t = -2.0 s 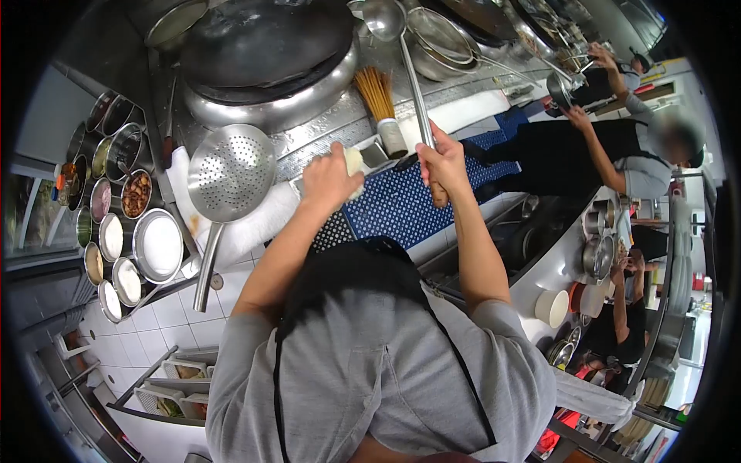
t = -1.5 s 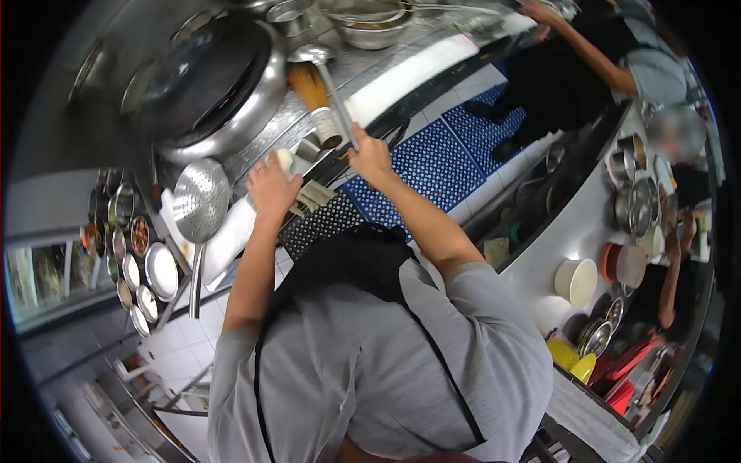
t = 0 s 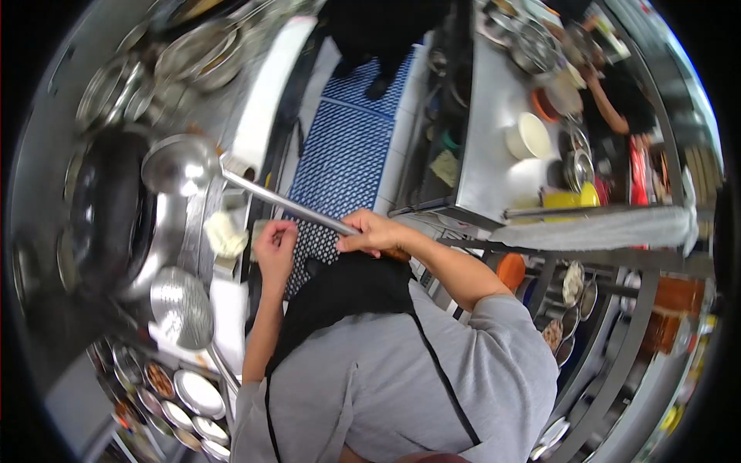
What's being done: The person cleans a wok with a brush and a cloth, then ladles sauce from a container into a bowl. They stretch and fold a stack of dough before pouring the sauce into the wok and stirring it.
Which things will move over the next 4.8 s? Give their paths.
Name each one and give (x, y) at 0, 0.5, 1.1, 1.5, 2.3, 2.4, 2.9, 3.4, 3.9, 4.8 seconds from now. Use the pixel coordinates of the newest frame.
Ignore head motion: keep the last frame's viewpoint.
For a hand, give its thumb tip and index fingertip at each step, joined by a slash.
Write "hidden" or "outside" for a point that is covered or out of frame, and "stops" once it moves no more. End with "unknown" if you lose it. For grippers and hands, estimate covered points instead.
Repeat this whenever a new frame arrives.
long steel ladle with wooden handle: (269, 197) (455, 143) (545, 142) (559, 142) (584, 112) (582, 104) (570, 104) (575, 103) (577, 101) (570, 101)
translucent plastic sauce container: (560, 98) (560, 98) (560, 98) (560, 98) (551, 96) (545, 97) (545, 98) (546, 97) (542, 95) (541, 88)
left hand: (293, 228)/(294, 226) (455, 178)/(458, 175) (522, 128)/(518, 114) (535, 104)/(528, 103) (553, 84)/(546, 78) (545, 84)/(539, 77) (539, 85)/(536, 77) (541, 86)/(539, 80) (537, 83)/(535, 77) (534, 77)/(535, 75)
right hand: (338, 248)/(348, 248) (464, 228)/(467, 238) (515, 176)/(513, 187) (529, 159)/(525, 170) (571, 126)/(574, 129) (570, 127)/(584, 125) (571, 125)/(576, 124) (580, 111)/(575, 118) (574, 115)/(580, 119) (576, 115)/(572, 123)

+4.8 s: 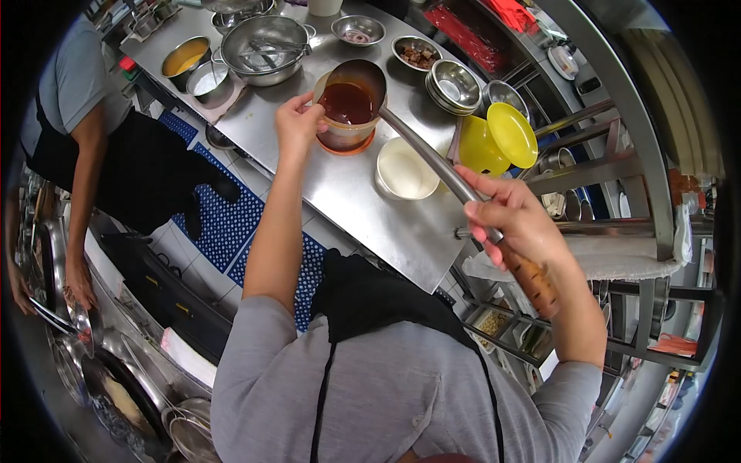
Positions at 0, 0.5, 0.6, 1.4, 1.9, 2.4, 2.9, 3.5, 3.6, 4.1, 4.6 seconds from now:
long steel ladle with wooden handle: (426, 154) (422, 157) (417, 152) (420, 170) (438, 170) (433, 151) (426, 146) (423, 159) (425, 159) (429, 162) (436, 165)
translucent plastic sauce container: (346, 115) (350, 117) (349, 116) (343, 122) (354, 127) (356, 114) (364, 111) stops
left hand: (320, 107)/(314, 94) (316, 114)/(312, 101) (316, 114)/(312, 102) (314, 112)/(306, 102) (327, 120)/(318, 114) (331, 108)/(324, 101) (310, 87)/(309, 86) (300, 127)/(297, 117) (299, 128)/(296, 118) (285, 142)/(283, 133) (280, 144)/(279, 134)
right hand: (470, 209)/(456, 175) (463, 213)/(450, 169) (458, 202)/(446, 174) (462, 226)/(451, 189) (482, 240)/(476, 193) (472, 174)/(454, 162) (475, 178)/(450, 163) (460, 199)/(438, 177) (464, 200)/(441, 177) (479, 209)/(450, 185) (492, 223)/(462, 195)

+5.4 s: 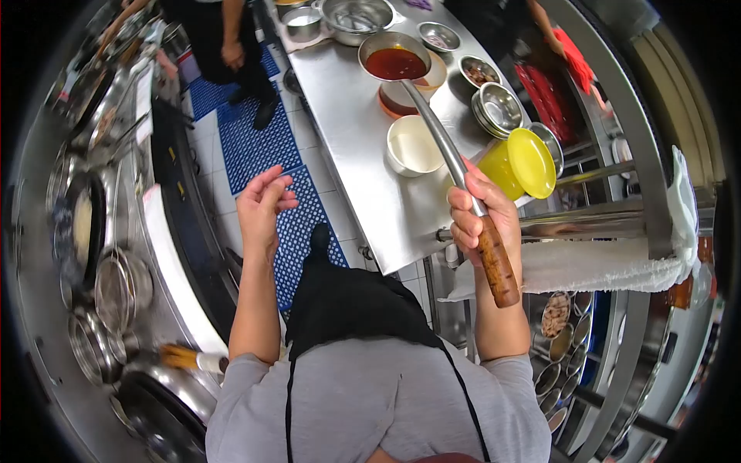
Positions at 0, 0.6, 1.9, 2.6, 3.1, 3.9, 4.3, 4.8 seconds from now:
long steel ladle with wooden handle: (440, 137) (234, 226) (155, 409) (169, 424) (168, 427) (185, 426) stops
small pale yellow-green rag: hidden (337, 233) (337, 233) (337, 233) (337, 233) (337, 233) (337, 233) (365, 190)
left hand: (279, 180)/(280, 168) (208, 327)/(204, 311) outside/(205, 454) (244, 462)/outside outside/(238, 459) (216, 459)/(206, 443) (225, 381)/(222, 358) (266, 285)/(271, 280)
right hand: (476, 174)/(453, 153) (314, 232)/(288, 210) (167, 407)/(162, 407) (168, 423)/(170, 418) (169, 426)/(170, 423) (188, 424)/(191, 420) (276, 294)/(280, 297) (362, 196)/(376, 189)

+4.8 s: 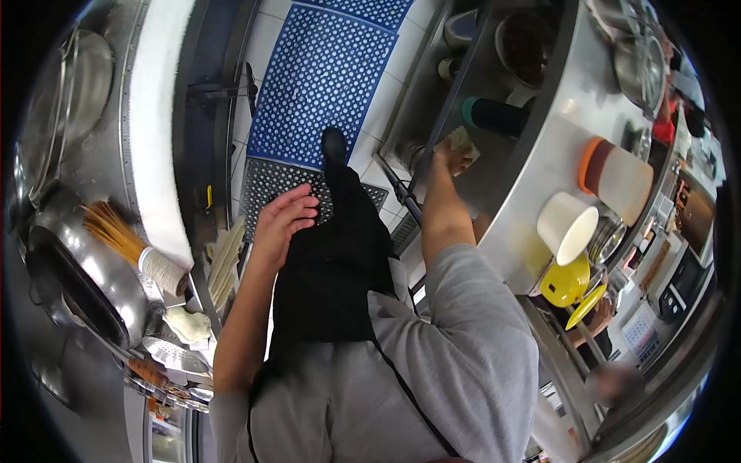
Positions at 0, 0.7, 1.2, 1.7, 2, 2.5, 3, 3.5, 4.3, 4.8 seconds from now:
long steel ladle with wooden handle: (116, 351) (116, 351) (116, 351) (116, 351) (116, 351) (116, 351) (105, 350) (97, 369) (99, 365) (91, 351)
thick folded cream cloth: (188, 324) (188, 324) (188, 324) (188, 324) (188, 324) (188, 324) (188, 324) (188, 324) (177, 317) (193, 386)
small pale yellow-green rag: (462, 147) (224, 399) outside (278, 391) (348, 193) (458, 180) hidden hidden hidden hidden
left hand: (301, 202)/(307, 188) (265, 212)/(271, 198) (241, 319)/(246, 310) (285, 292)/(277, 285) (260, 239)/(252, 226) (236, 267)/(246, 265) (196, 376)/(192, 365) (169, 400)/(157, 398) (190, 331)/(165, 335) (191, 407)/(179, 388)
right hand: (451, 144)/(467, 151) (283, 241)/(280, 211) (243, 340)/(241, 327) (281, 270)/(292, 268) (374, 153)/(377, 150) (351, 137)/(353, 152) (126, 348)/(98, 334) (101, 362)/(103, 361) (103, 370)/(101, 358) (106, 357)/(89, 353)

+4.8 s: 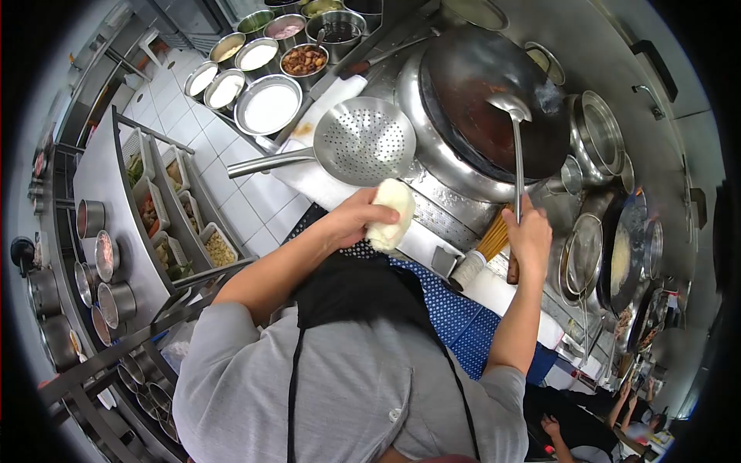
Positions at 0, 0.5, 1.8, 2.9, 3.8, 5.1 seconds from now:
long steel ladle with wooden handle: (519, 174) (482, 138) (482, 138) (482, 138) (482, 138) (516, 157)
thick folded cream cloth: (390, 214) (286, 163) (253, 144) (255, 145) (269, 142) (333, 147)
small metal spoon: (321, 37) (321, 37) (320, 49) (334, 59) (475, 56) hidden
left hand: (397, 215)/(406, 201) (273, 146)/(299, 146) (243, 124)/(264, 126) (246, 125)/(265, 126) (265, 122)/(284, 124) (337, 131)/(352, 132)
right hand: (513, 209)/(528, 188) (329, 49)/(340, 41) (338, 43)/(336, 46) (357, 58)/(352, 60) (480, 61)/(486, 60) (510, 199)/(538, 182)

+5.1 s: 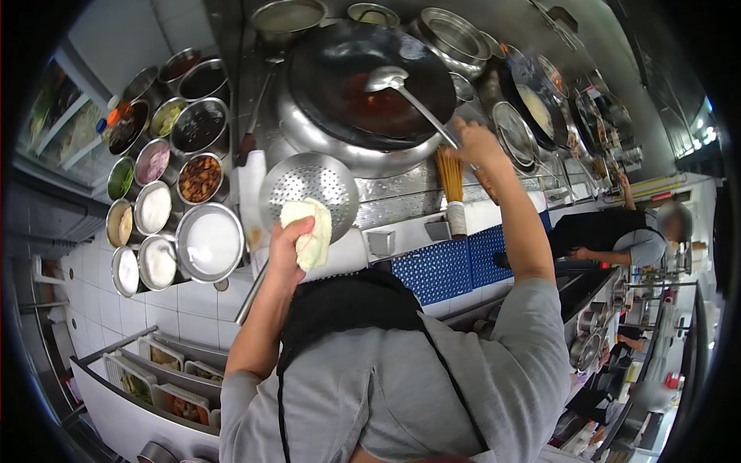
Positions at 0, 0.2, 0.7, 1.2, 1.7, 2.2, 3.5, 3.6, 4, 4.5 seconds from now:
long steel ladle with wooden handle: (431, 119) (437, 126) (450, 115) (453, 129) (434, 139) (430, 157) (436, 166) stops
thick folded cream cloth: (307, 231) (363, 219) (431, 221) (423, 171) (424, 165) (416, 175) (315, 302) (318, 299) (400, 344) (412, 350)
left hand: (308, 220)/(313, 208) (366, 205)/(368, 197) (441, 213)/(427, 204) (425, 180)/(413, 155) (422, 178)/(418, 155) (412, 185)/(412, 162) (322, 312)/(319, 294) (326, 310)/(322, 293) (419, 345)/(415, 341) (423, 318)/(426, 336)
right hand: (450, 152)/(459, 123) (462, 169)/(463, 144) (469, 142)/(465, 130) (471, 159)/(468, 152) (452, 177)/(450, 161) (439, 216)/(444, 192) (403, 385)/(396, 389) (400, 381)/(393, 389) (426, 340)/(422, 334) (406, 360)/(431, 349)

